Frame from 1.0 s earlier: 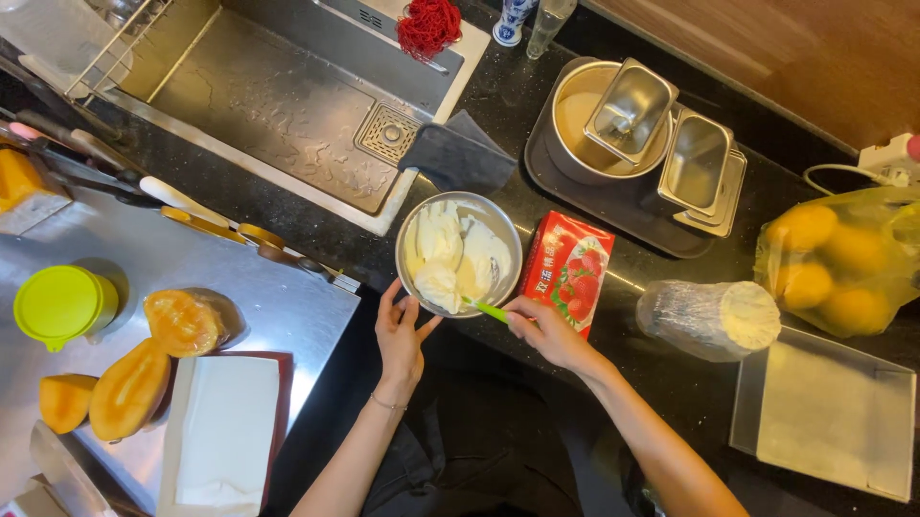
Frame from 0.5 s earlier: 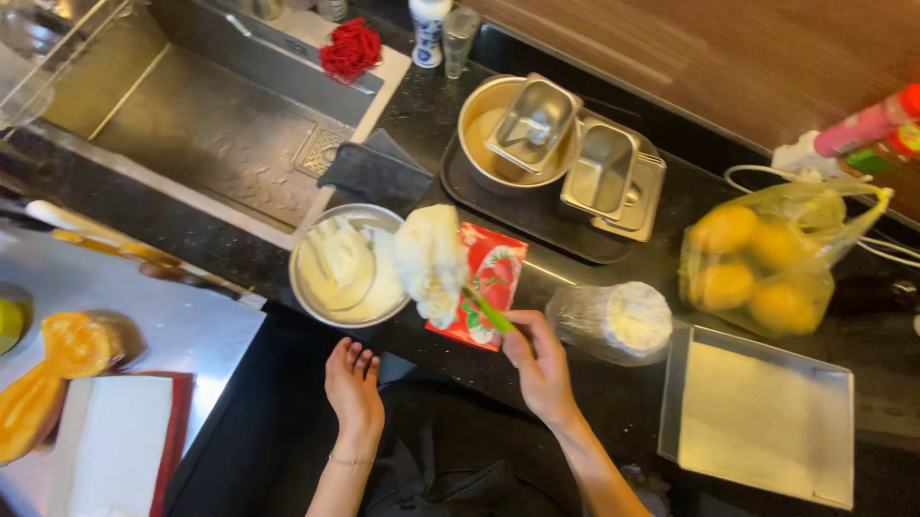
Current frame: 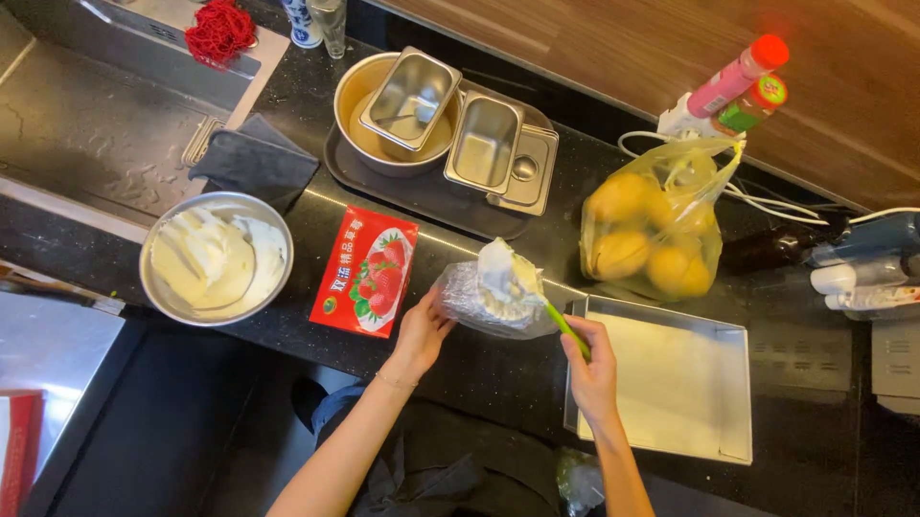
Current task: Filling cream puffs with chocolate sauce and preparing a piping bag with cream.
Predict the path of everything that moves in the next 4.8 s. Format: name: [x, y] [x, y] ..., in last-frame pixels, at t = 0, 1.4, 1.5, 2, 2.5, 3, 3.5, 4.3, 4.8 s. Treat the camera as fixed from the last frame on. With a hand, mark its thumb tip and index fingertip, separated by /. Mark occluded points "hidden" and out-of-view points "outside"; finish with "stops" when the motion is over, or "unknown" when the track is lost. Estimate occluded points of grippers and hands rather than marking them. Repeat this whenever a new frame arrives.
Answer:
green-handled spatula: [548, 307] [219, 230] [229, 239] [202, 296] [204, 294] [497, 280] [549, 303] [236, 279] [233, 279]
clear plastic piping bag: [493, 299] [455, 285] [455, 285] [455, 285] [455, 285] [455, 285] [468, 288] [463, 280] [452, 286]
left hand: [430, 290]/[445, 290] [151, 281]/[160, 266] [145, 277]/[162, 263] [100, 279]/[146, 266] [100, 299]/[154, 281] [275, 320]/[298, 323] [406, 292]/[413, 286] [407, 297]/[417, 295] [400, 309]/[424, 306]
right hand: [566, 337]/[569, 321] [265, 238]/[244, 222] [268, 249]/[245, 233] [215, 314]/[222, 305] [220, 314]/[219, 312] [498, 315]/[502, 299] [576, 328]/[580, 314] [236, 304]/[244, 282] [520, 308]/[492, 311]

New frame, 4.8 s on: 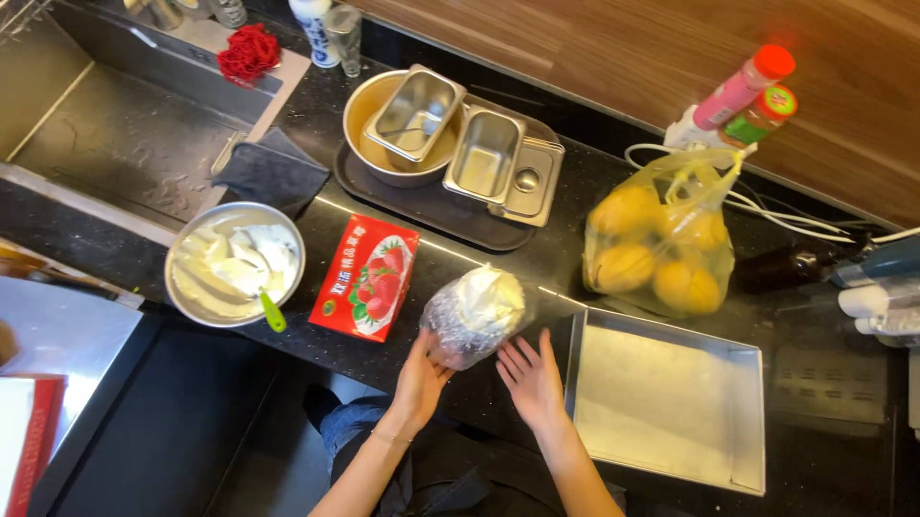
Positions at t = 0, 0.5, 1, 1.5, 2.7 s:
clear plastic piping bag: [476, 313] [510, 311] [600, 248] [228, 63] [153, 147]
left hand: [424, 334]/[448, 331] [426, 287]/[468, 283] [492, 229]/[525, 198] [33, 53]/[83, 14] [201, 51]/[206, 68]
right hand: [545, 337]/[516, 338] [556, 281]/[529, 278] [734, 232]/[673, 193] [469, 21]/[412, 39] [178, 123]/[186, 127]

